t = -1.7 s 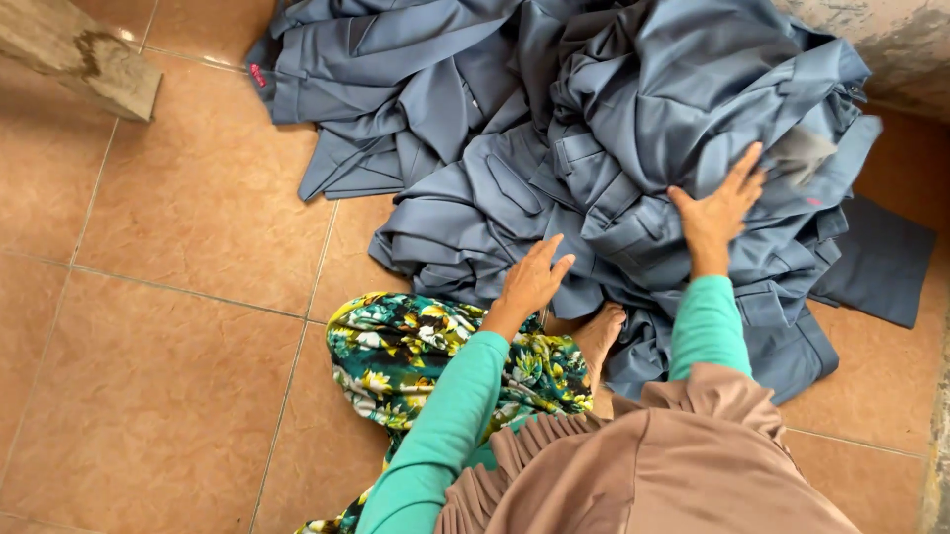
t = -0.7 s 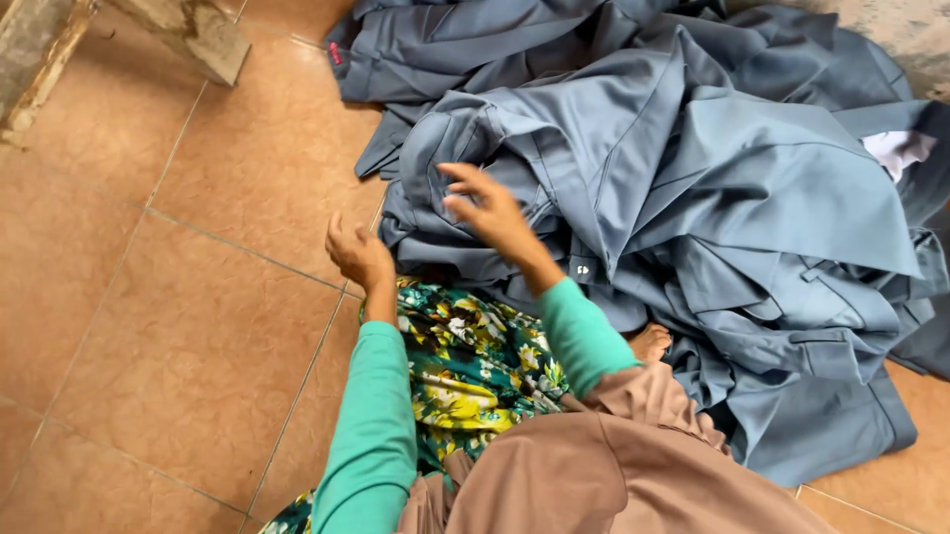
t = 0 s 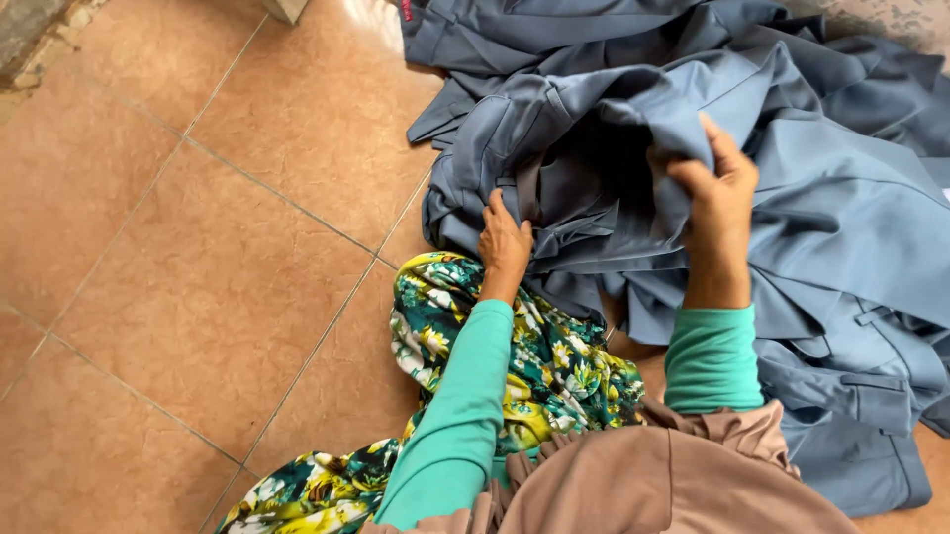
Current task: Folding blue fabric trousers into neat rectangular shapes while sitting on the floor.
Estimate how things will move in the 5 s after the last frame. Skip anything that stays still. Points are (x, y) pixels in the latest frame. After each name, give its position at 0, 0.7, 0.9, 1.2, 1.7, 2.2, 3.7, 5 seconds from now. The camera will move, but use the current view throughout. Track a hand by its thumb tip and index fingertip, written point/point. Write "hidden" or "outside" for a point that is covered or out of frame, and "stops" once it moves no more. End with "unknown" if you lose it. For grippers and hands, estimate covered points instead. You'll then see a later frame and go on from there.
blue-grey trousers: (683, 148) (608, 145) (592, 138) (584, 135) (539, 150) (524, 160) (333, 277) (218, 401)
left hand: (526, 225)/(498, 192) (354, 247)/(358, 229) (427, 252)/(405, 228) (395, 211)/(390, 204) (326, 246)/(310, 250) (342, 241)/(336, 257) (156, 506)/(179, 524) (254, 437)/(281, 439)
right hand: (667, 168)/(685, 116) (436, 140)/(445, 88) (450, 216)/(439, 159) (467, 128)/(481, 124) (365, 243)/(369, 241) (365, 279)/(358, 278) (331, 363)/(334, 362) (325, 359)/(325, 363)

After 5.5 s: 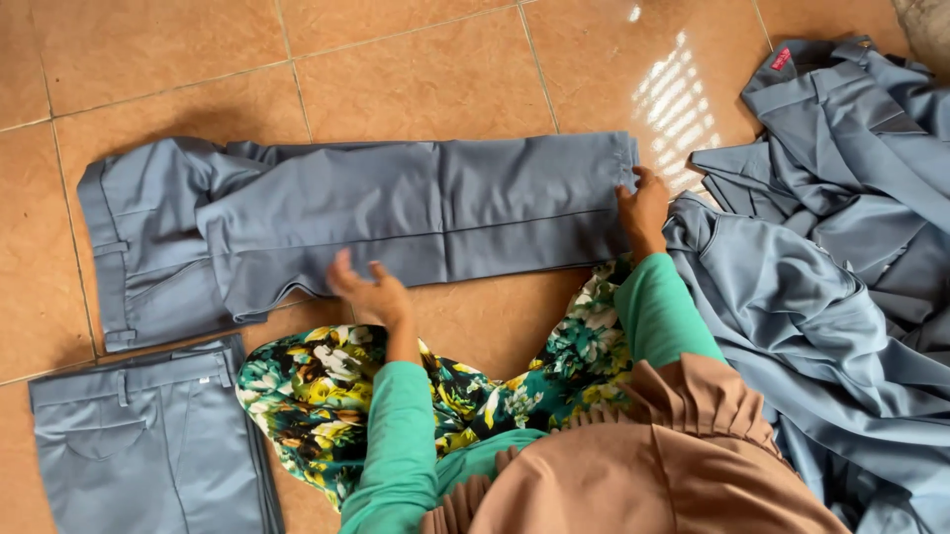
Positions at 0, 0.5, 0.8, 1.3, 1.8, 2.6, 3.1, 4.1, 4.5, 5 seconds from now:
blue-grey trousers: (364, 220) (367, 224) (374, 217) (375, 222) (441, 213) (379, 229) (367, 225) (349, 229) (356, 224) (404, 210)
left hand: (374, 261)/(343, 251) (463, 281)/(459, 263) (454, 281)/(453, 274) (455, 284)/(453, 256) (503, 283)/(520, 251) (526, 314)/(531, 309) (368, 173)/(367, 149) (411, 233)/(379, 204) (376, 239)/(358, 209) (424, 262)/(419, 226)
right hand: (620, 189)/(633, 171) (602, 197)/(623, 195) (620, 182)/(636, 186) (609, 205)/(626, 203) (722, 147)/(714, 126) (442, 237)/(440, 191) (456, 226)/(460, 207) (559, 193)/(569, 167) (556, 211)/(574, 205) (580, 184)/(578, 171)

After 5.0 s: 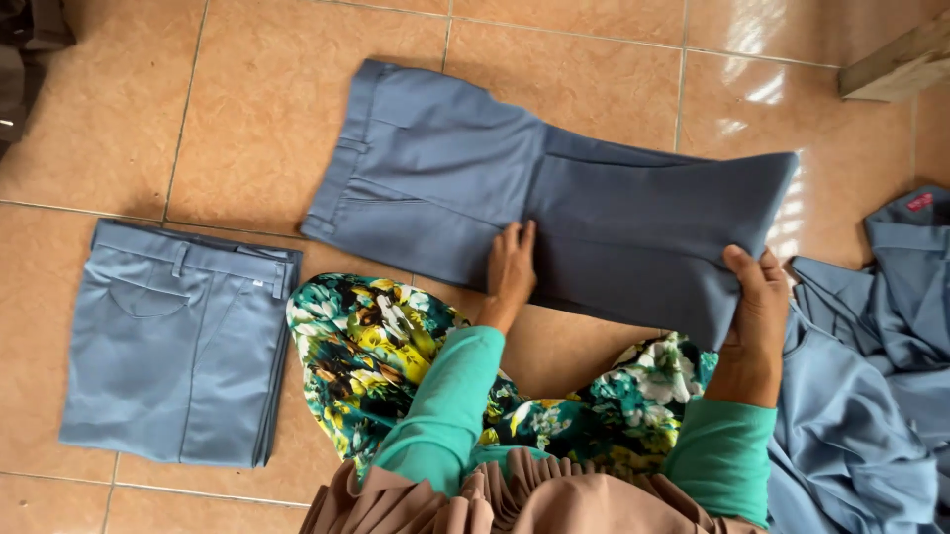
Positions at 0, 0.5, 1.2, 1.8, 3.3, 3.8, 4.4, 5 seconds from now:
blue-grey trousers: (534, 205) (546, 188) (534, 189) (532, 193) (533, 202) (523, 208) (531, 191) (540, 193)
left hand: (519, 258)/(531, 223) (593, 319)/(583, 311) (453, 205)/(436, 196) (455, 225)/(409, 207) (432, 221)/(421, 219) (438, 170)/(431, 176) (460, 125)/(441, 106) (426, 192)/(419, 174)
right hand: (737, 256)/(739, 242) (574, 148)/(576, 153) (554, 283)/(559, 252) (529, 302)/(559, 258) (592, 283)/(611, 267) (597, 245)/(606, 239) (615, 193)/(650, 170) (613, 243)/(648, 225)

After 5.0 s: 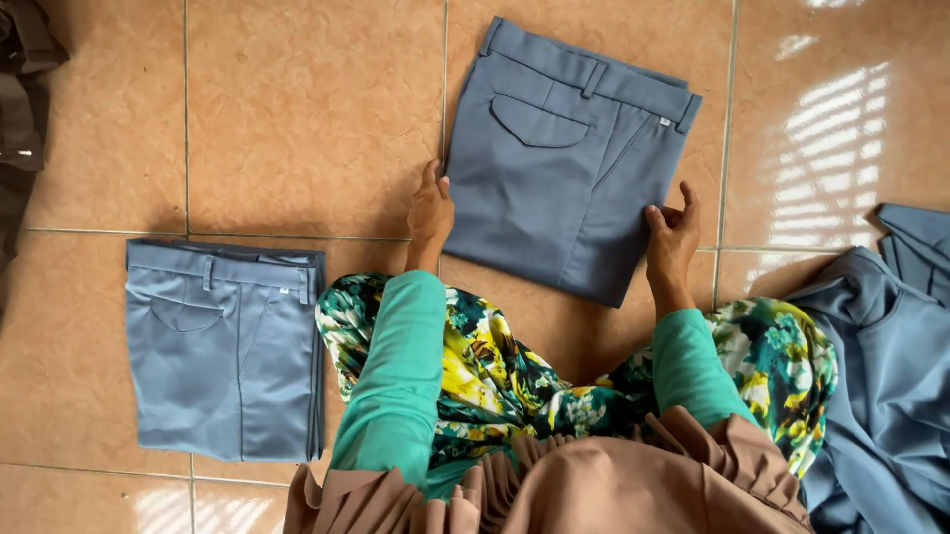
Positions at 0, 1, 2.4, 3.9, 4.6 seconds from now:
blue-grey trousers: (564, 163) (567, 167) (554, 235) (249, 355) (248, 358)
left hand: (444, 179)/(435, 162) (630, 278)/(639, 241) (562, 313)/(540, 299) (291, 444)/(274, 447) (280, 342)/(242, 334)
right hand: (651, 207)/(688, 182) (631, 284)/(659, 256) (650, 213)/(654, 221) (303, 290)/(295, 260) (304, 327)/(263, 304)

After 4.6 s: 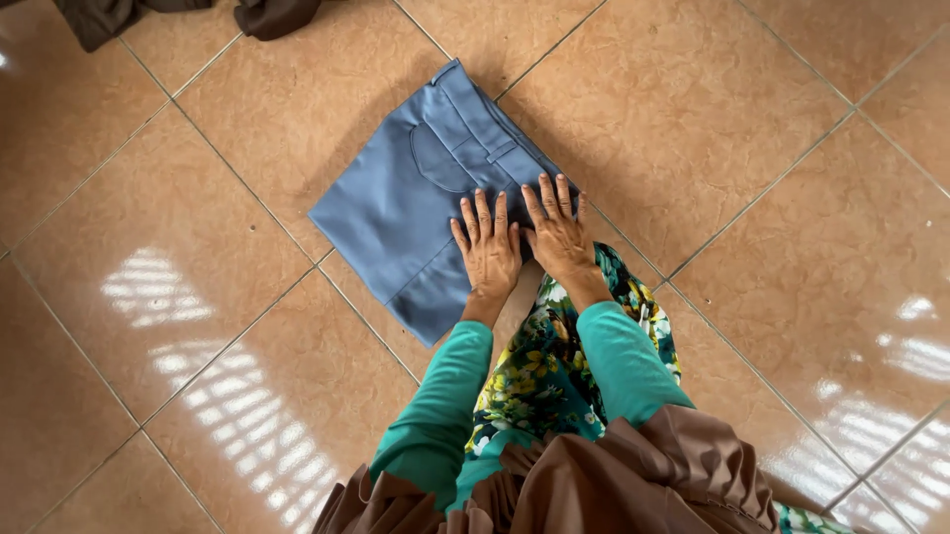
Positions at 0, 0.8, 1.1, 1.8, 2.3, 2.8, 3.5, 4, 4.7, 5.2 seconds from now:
left hand: (514, 226)/(501, 193) (623, 212)/(615, 178) (676, 234)/(665, 203) (875, 450)/(880, 417) outside outside outside (916, 508)/(910, 472) (921, 451)/(888, 414) (900, 419)/(843, 399)
right hand: (526, 230)/(527, 186) (637, 238)/(672, 203) (682, 258)/(718, 228) (879, 476)/(939, 488) outside outside outside outside (868, 497)/(895, 490) (846, 503)/(887, 489)

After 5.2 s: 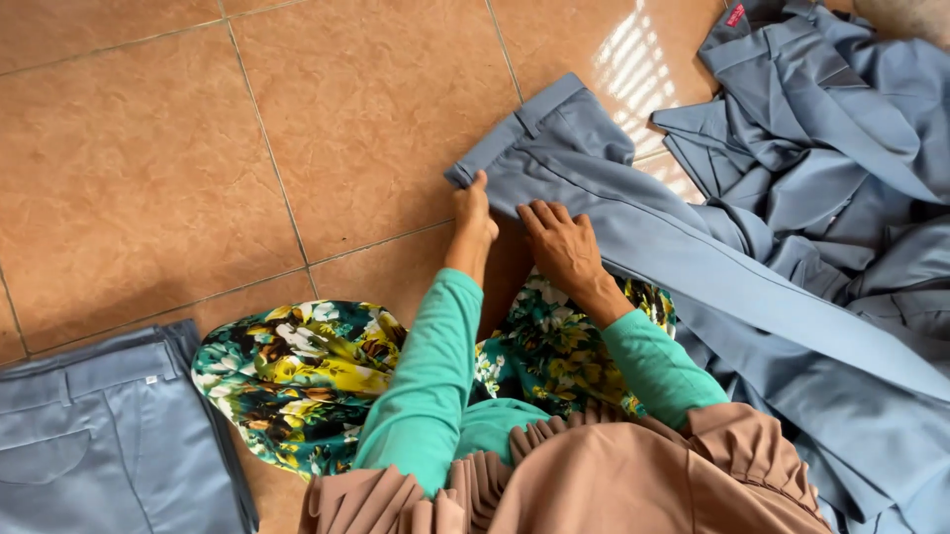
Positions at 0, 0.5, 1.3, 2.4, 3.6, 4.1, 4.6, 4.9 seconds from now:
blue-grey trousers: (705, 274) (537, 220) (475, 208) (358, 225) (346, 177) (348, 187) (343, 183) (346, 162)
left hand: (482, 162)/(471, 182) (268, 194)/(268, 218) (356, 193)/(375, 222) (324, 211)/(371, 219) (283, 255)/(255, 277) (463, 253)/(465, 248) (366, 206)/(378, 200) (280, 168)/(295, 155)
right hand: (530, 237)/(522, 205) (463, 249)/(444, 229) (412, 233)/(394, 224) (469, 217)/(457, 203) (600, 187)/(589, 180) (579, 181)/(593, 176) (591, 127)/(589, 89) (590, 118)/(578, 63)

